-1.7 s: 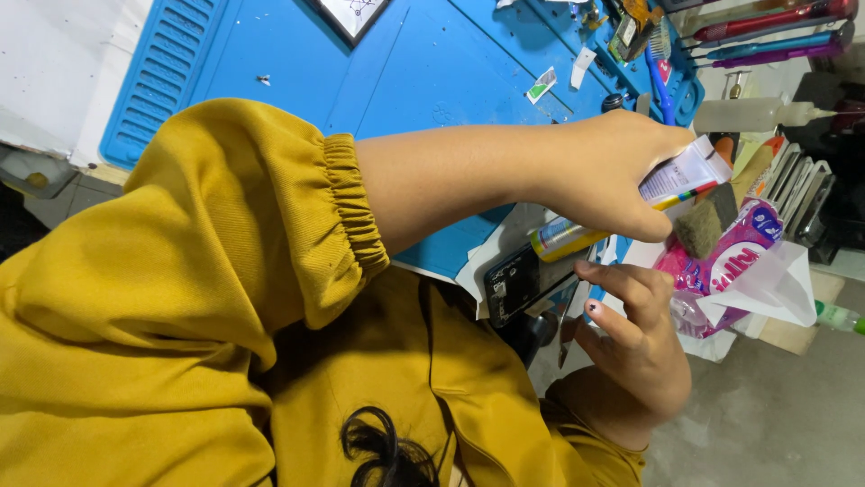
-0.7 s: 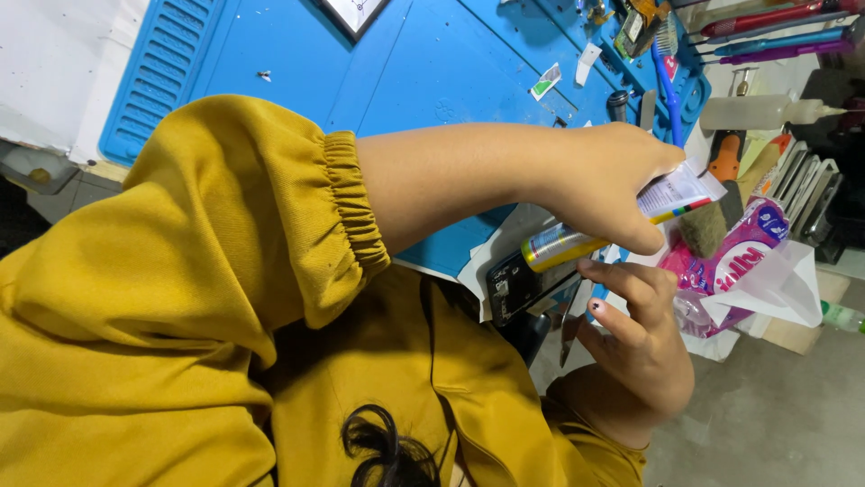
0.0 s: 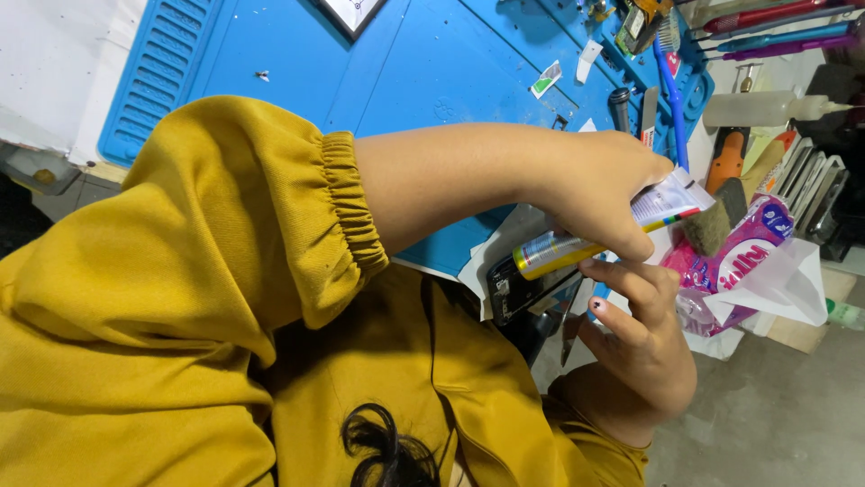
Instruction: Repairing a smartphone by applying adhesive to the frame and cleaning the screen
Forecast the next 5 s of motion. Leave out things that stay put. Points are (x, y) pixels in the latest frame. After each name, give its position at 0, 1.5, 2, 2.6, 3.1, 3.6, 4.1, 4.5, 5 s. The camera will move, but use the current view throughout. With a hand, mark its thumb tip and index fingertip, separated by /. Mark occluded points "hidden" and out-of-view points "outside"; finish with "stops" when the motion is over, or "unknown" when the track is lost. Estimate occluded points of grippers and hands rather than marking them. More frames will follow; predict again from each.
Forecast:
yellow T-7000 glue tube: (608, 225) (717, 114) (724, 109) (714, 94) (716, 13) outside outside outside outside
black smartphone with white label: (532, 281) (547, 250) (556, 220) stops
small white glue cap: hidden hidden hidden hidden hidden (772, 101) (785, 82) (802, 101) (800, 113)
left hand: (640, 252)/(632, 215) (831, 39)/(778, 27) (837, 29)/(771, 38) (821, 41)/(731, 38) outside outside outside outside outside
right hand: (588, 304)/(598, 306) (539, 300)/(528, 248) (552, 268)/(527, 254) (561, 257)/(518, 241) (653, 212)/(651, 183) (754, 90)/(756, 85) (781, 91)/(798, 67) (810, 112)/(806, 111) (805, 119)/(815, 123)

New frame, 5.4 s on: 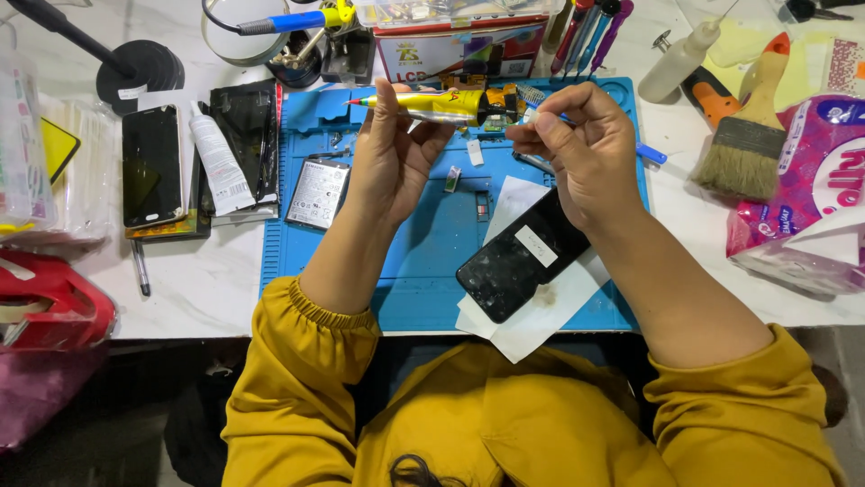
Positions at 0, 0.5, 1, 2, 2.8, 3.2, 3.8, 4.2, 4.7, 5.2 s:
yellow T-7000 glue tube: (432, 104) (427, 105) (436, 114) (433, 126) (295, 145) (287, 251) (243, 285) stops
crumpled white tissue: (407, 136) (407, 136) (407, 136) (407, 136) (407, 136) (407, 136) (407, 136) (436, 117) (566, 114) (483, 107)
small white glue cap: (528, 116) (523, 124) (521, 120) (513, 132) hidden hidden (198, 342) stops
left hand: (378, 88)/(413, 79) (382, 94)/(394, 92) (428, 118)/(422, 88) (424, 147)/(422, 83) (338, 179)/(295, 116) (308, 277)/(278, 251) (346, 231)/(322, 199) (415, 133)/(423, 114) (527, 151)/(560, 126) (469, 119)/(460, 112)
right hand: (537, 118)/(546, 113) (527, 124)/(538, 123) (533, 125)/(520, 120) (525, 130)/(531, 141) (535, 133)/(535, 137) (530, 196)/(517, 180) (524, 168)/(500, 153) (527, 129)/(514, 122) (536, 117)/(539, 102) (536, 249)/(501, 185)

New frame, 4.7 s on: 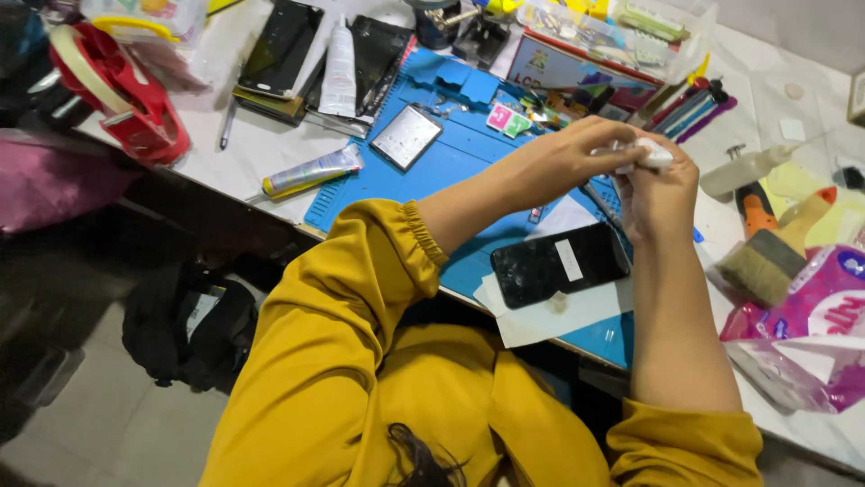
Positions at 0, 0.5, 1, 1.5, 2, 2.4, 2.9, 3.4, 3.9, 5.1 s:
black smartphone with white label: (560, 264) (560, 264) (543, 250) (609, 140) (667, 136) (651, 140) (641, 136) (638, 135) (626, 139) (618, 162)
crumpled white tissue: (649, 153) (586, 116) (540, 108) (561, 115) (584, 122) (567, 112) (545, 97) (542, 101) hidden (547, 99)
left hand: (604, 168)/(649, 152) (571, 121)/(570, 110) (562, 103)/(547, 95) (584, 89)/(597, 76) (577, 123)/(582, 122) (601, 129)/(599, 127) (604, 133)/(589, 136) (601, 143)/(588, 145) (603, 136)/(603, 103) (615, 141)/(617, 124)
right hand: (620, 147)/(629, 136) (578, 246)/(571, 185) (550, 287)/(536, 221) (578, 189)/(650, 114) (605, 159)/(725, 102) (596, 158)/(704, 102) (583, 159)/(704, 102) (589, 162)/(703, 102) (571, 165)/(684, 106) (647, 154)/(651, 147)

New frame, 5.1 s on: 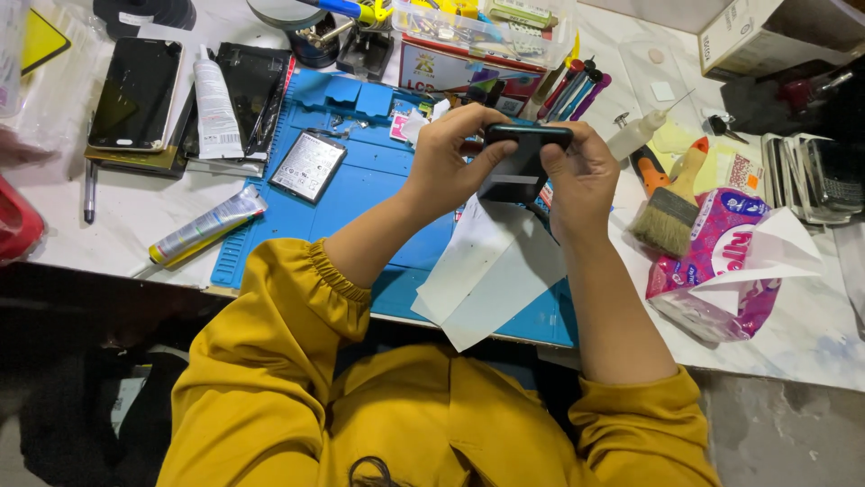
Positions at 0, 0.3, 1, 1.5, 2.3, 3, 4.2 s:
black smartphone with white label: (520, 160) (487, 131) (502, 187) (497, 254) stops
crumpled white tissue: (439, 110) (446, 115) (461, 125) (469, 131) (535, 175) (538, 165) (508, 131)
left hand: (514, 139)/(511, 122) (469, 98)/(465, 97) (463, 97)/(471, 112) (458, 135)/(470, 112) (535, 173)/(529, 187) (524, 174)/(546, 164) (483, 108)/(519, 113)
right hand: (546, 145)/(548, 137) (713, 132)/(654, 57) (528, 162)/(527, 147) (582, 136)/(533, 93) (668, 147)/(599, 90) (569, 235)/(600, 123) (485, 153)/(476, 132)

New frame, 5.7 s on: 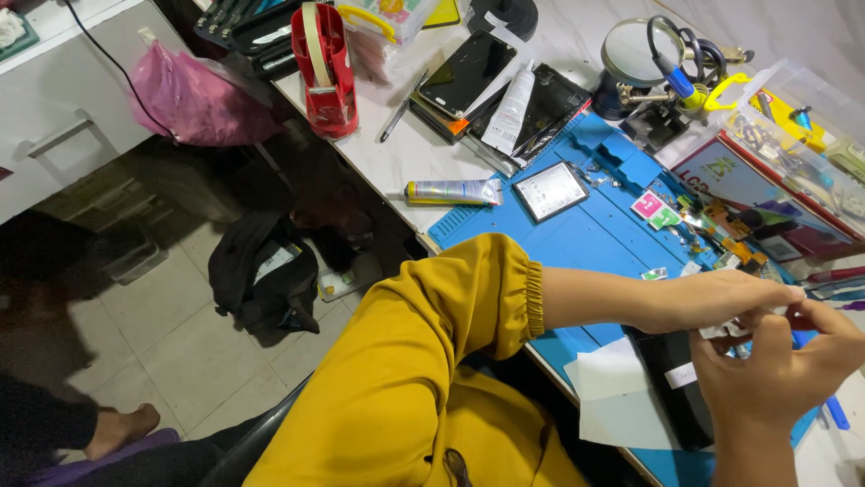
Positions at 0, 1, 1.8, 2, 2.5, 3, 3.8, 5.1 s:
crumpled white tissue: (737, 326) (774, 288) (767, 340) (768, 335) (772, 321) (776, 306) (769, 311) (705, 319)
left hand: (801, 295)/(753, 322) (796, 280)/(759, 318) (789, 302)/(798, 336) (787, 304)/(800, 332) (788, 304)/(784, 341) (781, 319)/(743, 342) (787, 336)/(816, 320) (658, 345)/(664, 286)
right hand: (721, 301)/(776, 312) (740, 304)/(789, 286) (776, 306)/(783, 317) (782, 308)/(783, 319) (790, 313)/(784, 316) (787, 309)/(787, 294) (784, 315)/(790, 320) (705, 335)/(717, 345)

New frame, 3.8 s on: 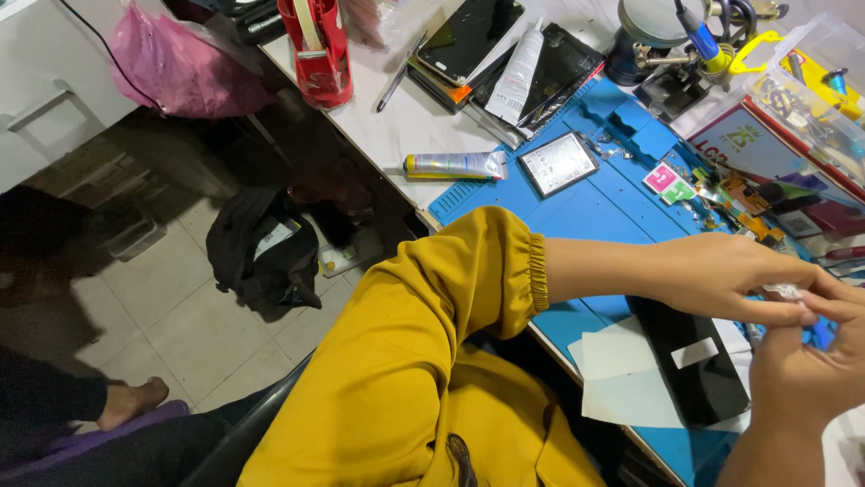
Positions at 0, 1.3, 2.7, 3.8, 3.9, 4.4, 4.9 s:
black smartphone with white label: (688, 354) (693, 347) (853, 316) (832, 303) (835, 302) (842, 325) (842, 313)
crumpled white tissue: (783, 291) (713, 298) outside (820, 338) (811, 343) (856, 331) (812, 374)
left hand: (800, 318)/(832, 301) (662, 324)/(672, 263) (833, 288)/(829, 264) (819, 270)/(818, 252) (818, 265)/(817, 247) (825, 305)/(833, 288) (813, 282)/(812, 264)
right hand: (798, 295)/(804, 300) (713, 315)/(725, 326) outside (813, 310)/(854, 332) (799, 319)/(836, 333) (864, 315)/outside (792, 354)/(835, 376)

